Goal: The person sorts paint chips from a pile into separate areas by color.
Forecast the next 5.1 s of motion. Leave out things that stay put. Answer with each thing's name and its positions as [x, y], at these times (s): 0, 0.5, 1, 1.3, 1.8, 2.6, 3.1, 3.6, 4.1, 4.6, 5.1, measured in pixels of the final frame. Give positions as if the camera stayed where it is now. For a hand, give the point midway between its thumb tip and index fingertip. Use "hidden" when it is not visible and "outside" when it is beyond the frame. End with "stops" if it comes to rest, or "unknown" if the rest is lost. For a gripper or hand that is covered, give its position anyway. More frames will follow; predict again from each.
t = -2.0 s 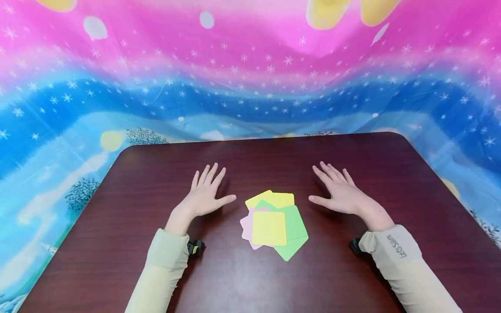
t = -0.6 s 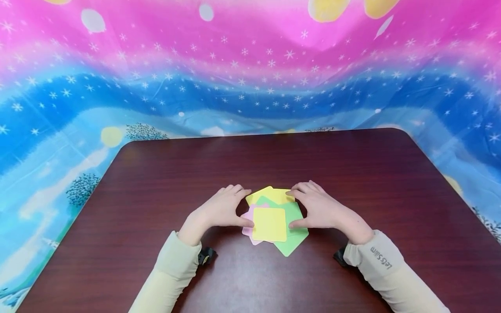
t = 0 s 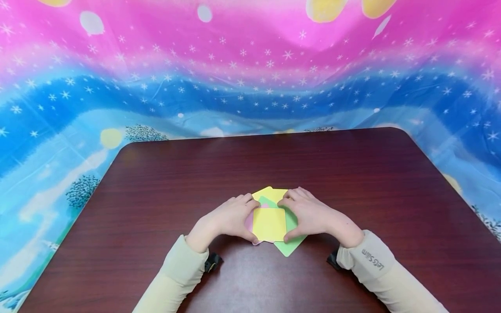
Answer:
yellow paint chip: [269, 224] [269, 224] [269, 223] [270, 223] [270, 217] [271, 198] [272, 189] [271, 181] [270, 175] [269, 168] [270, 166]
left hand: [261, 226] [261, 227] [261, 226] [261, 225] [261, 220] [263, 200] [265, 190] [264, 183] [265, 175] [264, 169] [264, 166]
right hand: [284, 223] [283, 225] [283, 225] [283, 224] [285, 219] [285, 199] [285, 190] [283, 182] [282, 175] [281, 169] [281, 166]

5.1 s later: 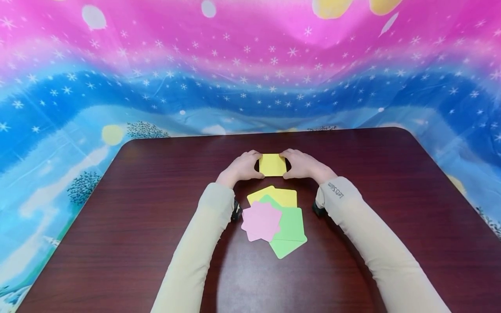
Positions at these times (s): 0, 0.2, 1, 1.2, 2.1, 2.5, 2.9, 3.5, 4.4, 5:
left hand: [266, 165] [266, 165] [265, 164] [265, 165] [262, 166] [262, 175] [263, 186] [258, 207] [256, 222] [257, 222]
right hand: [283, 165] [283, 164] [281, 164] [281, 164] [282, 166] [281, 175] [280, 186] [276, 206] [273, 229] [273, 226]

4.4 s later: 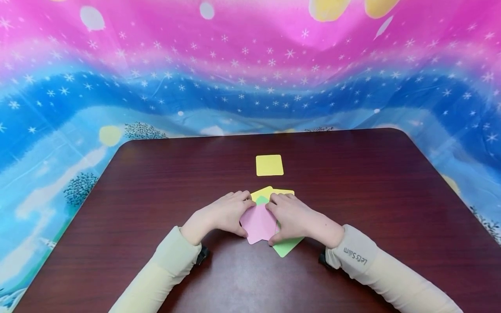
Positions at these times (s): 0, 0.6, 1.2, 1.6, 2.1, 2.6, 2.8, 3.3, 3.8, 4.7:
pink paint chip: [258, 222] [258, 222] [258, 213] [254, 203] [247, 192] [246, 184] [246, 182] [242, 174] [241, 169] [240, 165]
left hand: [254, 222] [255, 222] [253, 214] [249, 204] [243, 193] [241, 185] [240, 182] [238, 176] [237, 171] [236, 167]
right hand: [271, 229] [272, 226] [269, 217] [264, 206] [257, 194] [255, 186] [255, 183] [251, 176] [249, 172] [247, 166]

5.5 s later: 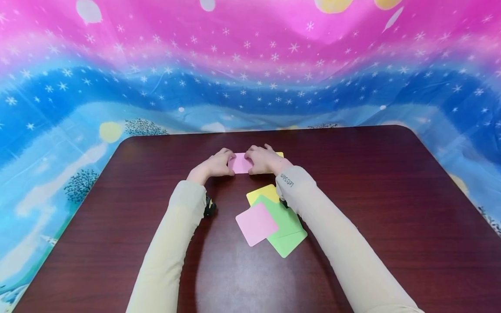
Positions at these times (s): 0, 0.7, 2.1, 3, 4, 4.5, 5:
pink paint chip: [257, 224] [257, 224] [257, 224] [257, 224] [256, 224] [254, 217] [252, 211]
left hand: [237, 165] [236, 164] [243, 184] [248, 216] [250, 224] [249, 223] [248, 214]
right hand: [248, 164] [248, 165] [261, 189] [269, 215] [267, 219] [265, 215] [265, 210]

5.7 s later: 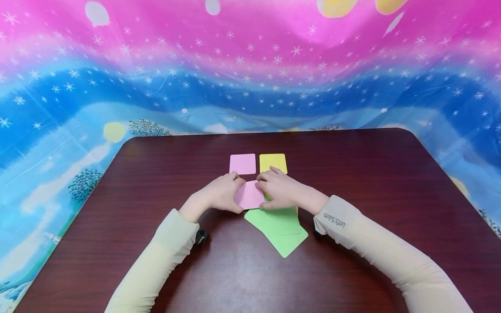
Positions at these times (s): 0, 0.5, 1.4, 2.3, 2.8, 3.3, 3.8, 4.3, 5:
pink paint chip: [250, 195] [247, 187] [245, 175] [245, 164] stops
left hand: [245, 197] [244, 189] [242, 176] [242, 164] [241, 164] [241, 166] [242, 166] [243, 172] [255, 184]
right hand: [263, 199] [260, 190] [256, 177] [254, 166] [253, 165] [252, 167] [255, 168] [258, 174] [268, 183]

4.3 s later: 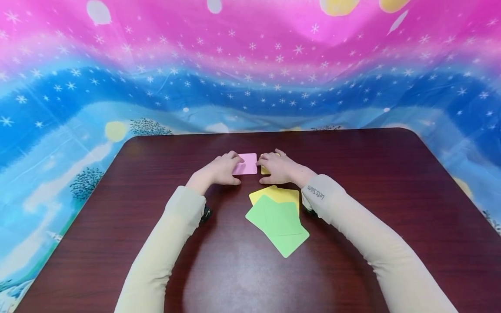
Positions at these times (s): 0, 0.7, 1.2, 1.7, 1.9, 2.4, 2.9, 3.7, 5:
green paint chip: [283, 219] [283, 219] [283, 219] [283, 219] [283, 219] [283, 220] [284, 221] [290, 208] [305, 182]
left hand: [244, 171] [256, 184] [265, 197] [274, 214] [275, 219] [275, 223] [275, 222] [282, 212] [297, 183]
right hand: [260, 173] [270, 183] [279, 192] [291, 212] [294, 217] [295, 219] [296, 222] [302, 209] [315, 183]

